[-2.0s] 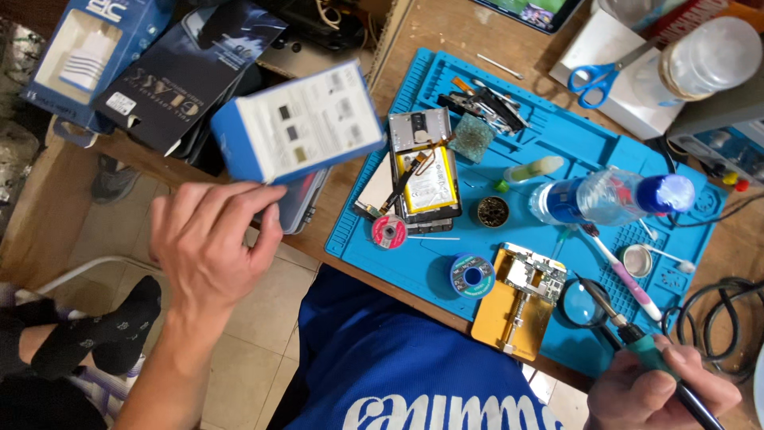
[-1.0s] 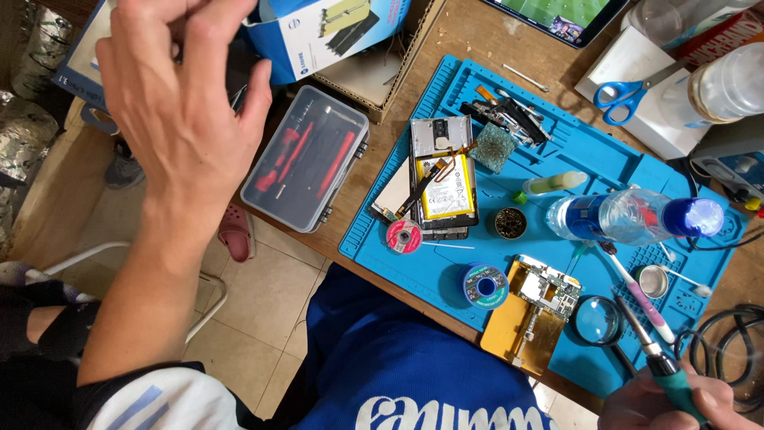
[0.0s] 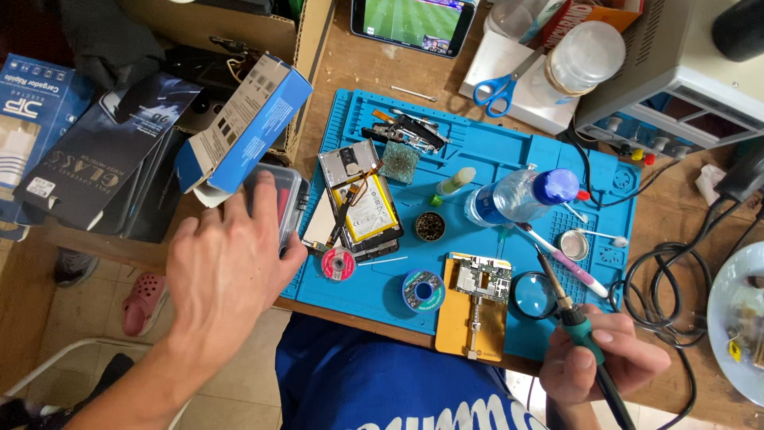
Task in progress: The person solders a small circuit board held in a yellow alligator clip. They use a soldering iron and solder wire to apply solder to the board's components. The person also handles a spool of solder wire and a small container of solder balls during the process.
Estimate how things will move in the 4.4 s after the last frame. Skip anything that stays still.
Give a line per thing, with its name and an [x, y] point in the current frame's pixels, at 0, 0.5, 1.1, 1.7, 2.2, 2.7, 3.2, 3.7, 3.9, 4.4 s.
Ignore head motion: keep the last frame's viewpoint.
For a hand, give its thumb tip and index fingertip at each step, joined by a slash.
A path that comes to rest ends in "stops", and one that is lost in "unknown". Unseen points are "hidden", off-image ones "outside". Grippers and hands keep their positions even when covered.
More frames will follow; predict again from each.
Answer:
tool case with clear lid: [277, 205] [277, 202] [215, 233] [238, 230] [242, 216] [250, 224] [243, 229] stops
left hand: [288, 228]/[257, 181] [290, 227]/[275, 183] [167, 197]/[161, 217] [239, 289]/[243, 190] [241, 264]/[258, 177] [233, 270]/[271, 171] [238, 266]/[255, 186] [261, 203]/[251, 196] [259, 194]/[254, 198] [257, 204]/[253, 204]
right hand: [590, 350]/[606, 342] [592, 351]/[611, 341] [578, 323]/[606, 323] [576, 325]/[599, 322] [588, 329]/[610, 331] [590, 339]/[607, 329] [591, 345]/[608, 331] [592, 343]/[612, 335] [596, 348]/[614, 336] [597, 349]/[617, 338]

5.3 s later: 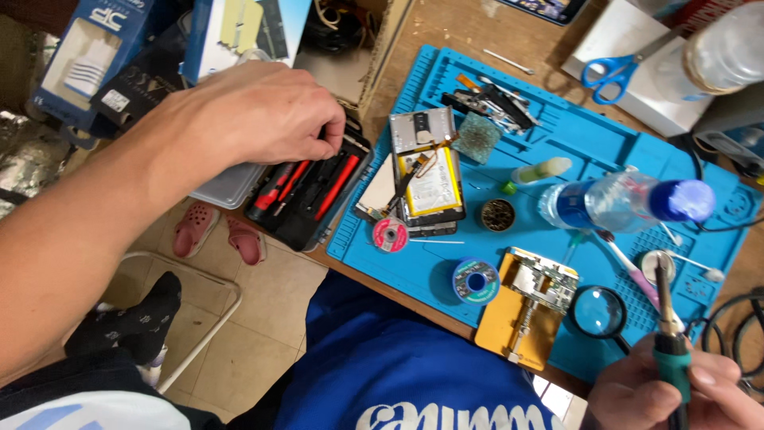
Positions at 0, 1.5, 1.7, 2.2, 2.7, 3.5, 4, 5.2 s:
tool case with clear lid: [301, 185] [301, 185] [301, 185] [301, 185] [301, 185] [300, 168] [309, 176] [296, 185]
soldering iron with green grip: [672, 361] [668, 357] [669, 360] [674, 364] [682, 369] [720, 377] [717, 375] [652, 363]
black curved tweezers: hidden hidden hidden [356, 113] [215, 193] [187, 235] hidden [510, 321]
left hand: [325, 146]/[321, 152] [338, 138]/[338, 127] [335, 135]/[334, 130] [358, 102]/[349, 91] [184, 134]/[200, 104] [232, 200]/[211, 167] [322, 234]/[324, 215] [504, 320]/[511, 311]
right hand: [675, 364]/[696, 370] [658, 360]/[696, 359] [661, 360]/[696, 366] [676, 373]/[703, 369] [687, 393]/[713, 385] [750, 412]/[754, 396] [750, 415]/[751, 391] [673, 383]/[686, 378]

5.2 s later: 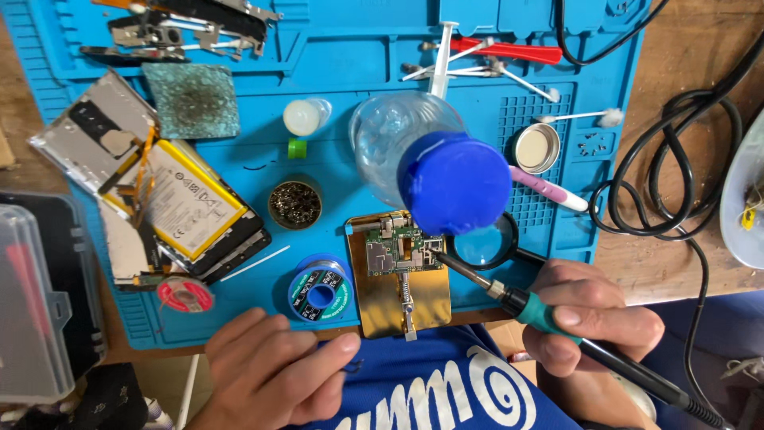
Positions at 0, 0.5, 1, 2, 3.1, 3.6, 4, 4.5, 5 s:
soldering iron with green grip: [537, 314] [524, 306] [523, 304] [521, 307] [514, 306] [514, 309] [518, 308] stops
black curved tweezers: [351, 364] [359, 346] [363, 342] [358, 355] [364, 404] [368, 380] [366, 371] [361, 300] [368, 275]
left hand: [338, 375]/[354, 339] [346, 349]/[355, 328] [350, 338]/[360, 323] [349, 360]/[358, 333] [359, 396]/[358, 381] [360, 368]/[352, 371] [347, 366]/[353, 357] [357, 313]/[345, 296] [354, 282]/[353, 273]
right hand: [561, 340]/[578, 319] [545, 330]/[563, 309] [540, 323]/[561, 307] [541, 331]/[558, 310] [531, 328]/[548, 307] [533, 332]/[549, 309] stops

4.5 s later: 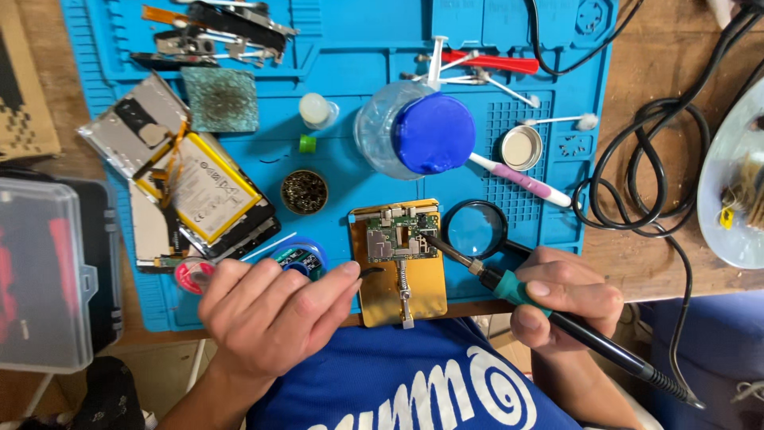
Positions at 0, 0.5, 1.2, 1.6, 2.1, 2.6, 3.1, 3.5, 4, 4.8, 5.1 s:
black curved tweezers: [365, 272] [372, 252] [378, 246] [384, 243] [380, 235] [385, 233] [383, 235] [373, 245] [385, 234] [399, 236] [402, 235]
left hand: [362, 284]/[351, 269] [360, 257]/[359, 250] [370, 247]/[364, 244] [379, 244]/[378, 235] [378, 235]/[367, 221] [386, 235]/[378, 220] [378, 240]/[372, 222] [369, 252]/[375, 235] [370, 234]/[392, 208] [389, 234]/[388, 228] [391, 236]/[390, 229]

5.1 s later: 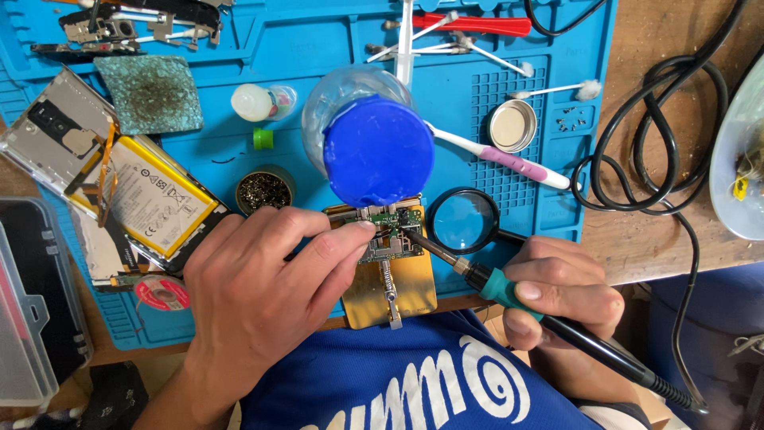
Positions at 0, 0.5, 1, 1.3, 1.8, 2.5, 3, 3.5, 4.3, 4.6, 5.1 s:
soldering iron with green grip: [500, 288] [499, 289] [498, 289] [497, 289] [498, 289] [509, 292] [537, 287] [503, 308] [474, 338] [482, 342] [501, 342]
black curved tweezers: [377, 236] [377, 238] [378, 238] [378, 238] [378, 238] [377, 239] [307, 282] [196, 379] hidden hidden hidden
blue solder wire spool: [283, 259] [283, 259] [283, 259] [283, 259] [283, 259] [283, 259] [283, 259] [283, 259] [283, 259] [304, 266] [305, 327]
left hand: [364, 239]/[363, 231] [362, 236]/[362, 236] [360, 236]/[361, 238] [362, 237]/[363, 238] [362, 237]/[362, 237] [362, 237]/[363, 238] [318, 280]/[309, 260] [239, 339]/[232, 316] [302, 311]/[259, 277] [308, 289]/[274, 270] [341, 377]/[323, 320]
right hand: [510, 311]/[535, 292] [518, 317]/[529, 290] [518, 317]/[532, 292] [517, 317]/[533, 294] [517, 318]/[532, 291] [529, 321]/[549, 296] [562, 333]/[574, 302] [510, 352]/[525, 321] [487, 391]/[489, 359] [495, 397]/[493, 362] [535, 411]/[514, 360]

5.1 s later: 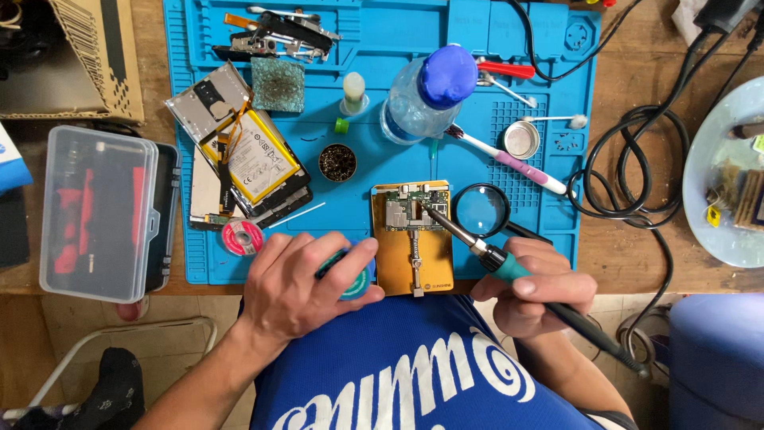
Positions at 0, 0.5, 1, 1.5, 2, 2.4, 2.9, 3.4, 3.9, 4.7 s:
soldering iron with green grip: [511, 269] [505, 263] [451, 235] [424, 229] [427, 220] [416, 217] [411, 222] [413, 219] stops
blue solder wire spool: [347, 276] [309, 232] [311, 226] [314, 219] [318, 210] stops
small round tin of solder bits: [338, 162] [338, 162] [347, 184] [353, 191] stops
left hand: [382, 293]/[376, 241] [309, 215]/[315, 186] [343, 193]/[329, 164] [352, 201]/[345, 163] [354, 206]/[351, 169] [354, 211]/[354, 162] [349, 215]/[363, 163] [356, 216]/[360, 162] stops
right hand: [536, 318]/[521, 287] [511, 299]/[523, 278] [459, 269]/[465, 234] [417, 250]/[423, 226] [427, 243]/[428, 217] [413, 238]/[415, 214] [396, 240]/[417, 215] [404, 238]/[409, 215] [395, 231]/[419, 208] [399, 232]/[411, 207]

